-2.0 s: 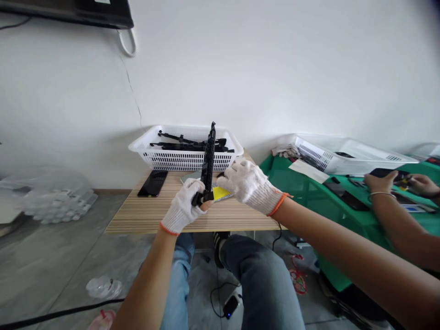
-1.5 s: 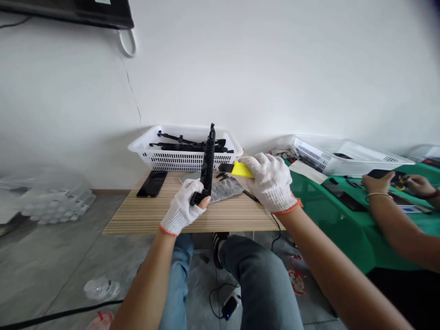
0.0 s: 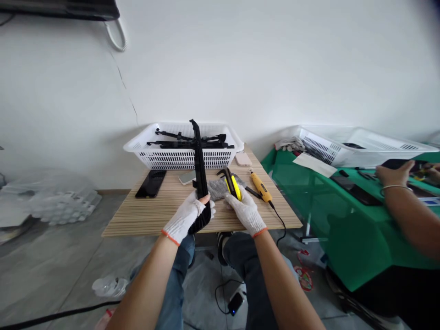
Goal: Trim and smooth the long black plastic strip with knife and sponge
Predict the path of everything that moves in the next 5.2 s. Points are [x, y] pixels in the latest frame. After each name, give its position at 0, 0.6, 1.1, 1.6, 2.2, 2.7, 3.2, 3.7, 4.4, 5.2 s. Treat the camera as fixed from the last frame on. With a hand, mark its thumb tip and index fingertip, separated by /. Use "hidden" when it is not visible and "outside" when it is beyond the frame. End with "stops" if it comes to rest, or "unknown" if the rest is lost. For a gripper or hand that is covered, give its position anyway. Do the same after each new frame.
long black plastic strip: [200, 174] [192, 175] [192, 175] [194, 175] [194, 176] [195, 176] [194, 182] [193, 189] [192, 189] [193, 200]
yellow utility knife: [234, 185] [223, 199] [220, 201] [223, 196] [224, 194] [222, 197] [224, 195] [223, 197] [218, 202] [223, 197]
left hand: [214, 194]/[209, 195] [196, 188]/[196, 196] [198, 188]/[199, 195] [199, 189]/[200, 195] stops
right hand: [225, 194]/[224, 190] [222, 206]/[220, 203] [220, 205]/[219, 203] [220, 201]/[220, 200] [221, 199]/[221, 199] [221, 200]/[220, 199] [222, 199]/[222, 199] [222, 202]/[220, 201] [218, 208]/[216, 205] [221, 201]/[220, 200]

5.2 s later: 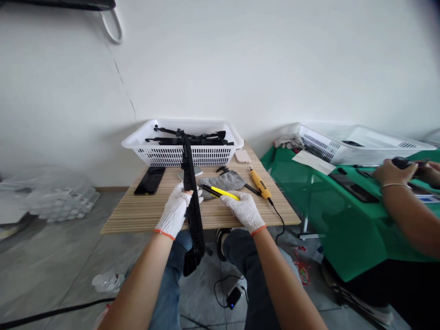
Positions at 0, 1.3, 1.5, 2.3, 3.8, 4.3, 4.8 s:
long black plastic strip: [192, 197] [192, 212] [192, 214] [193, 224] [189, 235] [191, 237] [193, 239]
yellow utility knife: [222, 193] [214, 202] [214, 201] [214, 202] [218, 200] [219, 197] [215, 202]
left hand: [196, 189]/[194, 181] [192, 185]/[191, 184] [191, 186]/[191, 185] [184, 183]/[188, 186] [184, 180]/[186, 186] unknown
right hand: [220, 198]/[219, 196] [214, 206]/[213, 204] stops

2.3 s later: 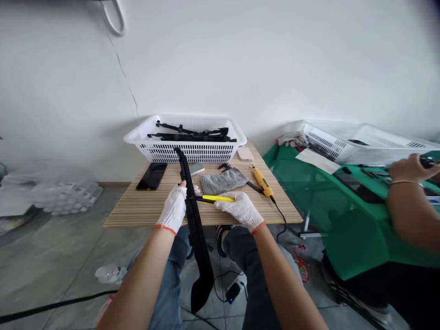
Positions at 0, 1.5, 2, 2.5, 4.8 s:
long black plastic strip: [195, 220] [190, 231] [192, 233] [194, 235] hidden
yellow utility knife: [215, 199] [219, 196] [220, 194] [217, 199] [231, 189]
right hand: [215, 203]/[214, 201] [217, 203]/[216, 203] [217, 201]/[216, 199] [217, 203]/[216, 201] [229, 194]/[227, 194]

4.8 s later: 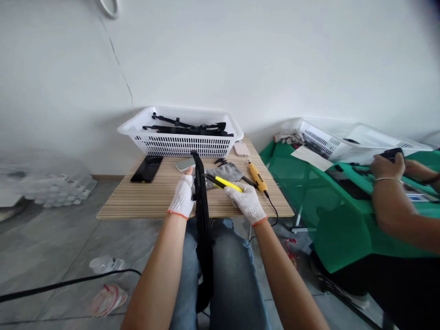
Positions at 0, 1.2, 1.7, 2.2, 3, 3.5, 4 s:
long black plastic strip: hidden hidden [205, 223] [204, 224] [203, 225] [176, 207] [173, 212]
yellow utility knife: [225, 183] [235, 177] [226, 187] [230, 179] [250, 172] [240, 165] [235, 171]
right hand: [224, 188]/[222, 188] [230, 187]/[232, 178] [224, 191]/[225, 181] [229, 185]/[231, 182] [244, 179]/[253, 173] [245, 172]/[248, 162] [239, 175]/[239, 167]

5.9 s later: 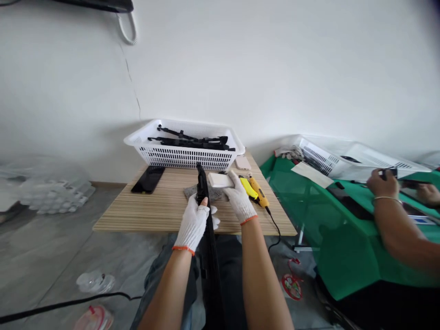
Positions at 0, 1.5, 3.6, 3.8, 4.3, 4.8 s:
long black plastic strip: [209, 246] [202, 250] [197, 250] stops
grey-white sanding sponge: [221, 181] [209, 185] [211, 183] [210, 180] [210, 178] [223, 174]
left hand: [210, 195]/[206, 198] [213, 197]/[210, 195] [202, 193]/[203, 197] stops
right hand: [220, 186]/[230, 171] [219, 183]/[216, 178] [216, 181]/[216, 186] [215, 181]/[215, 187] [217, 180]/[214, 185] [230, 178]/[229, 175]

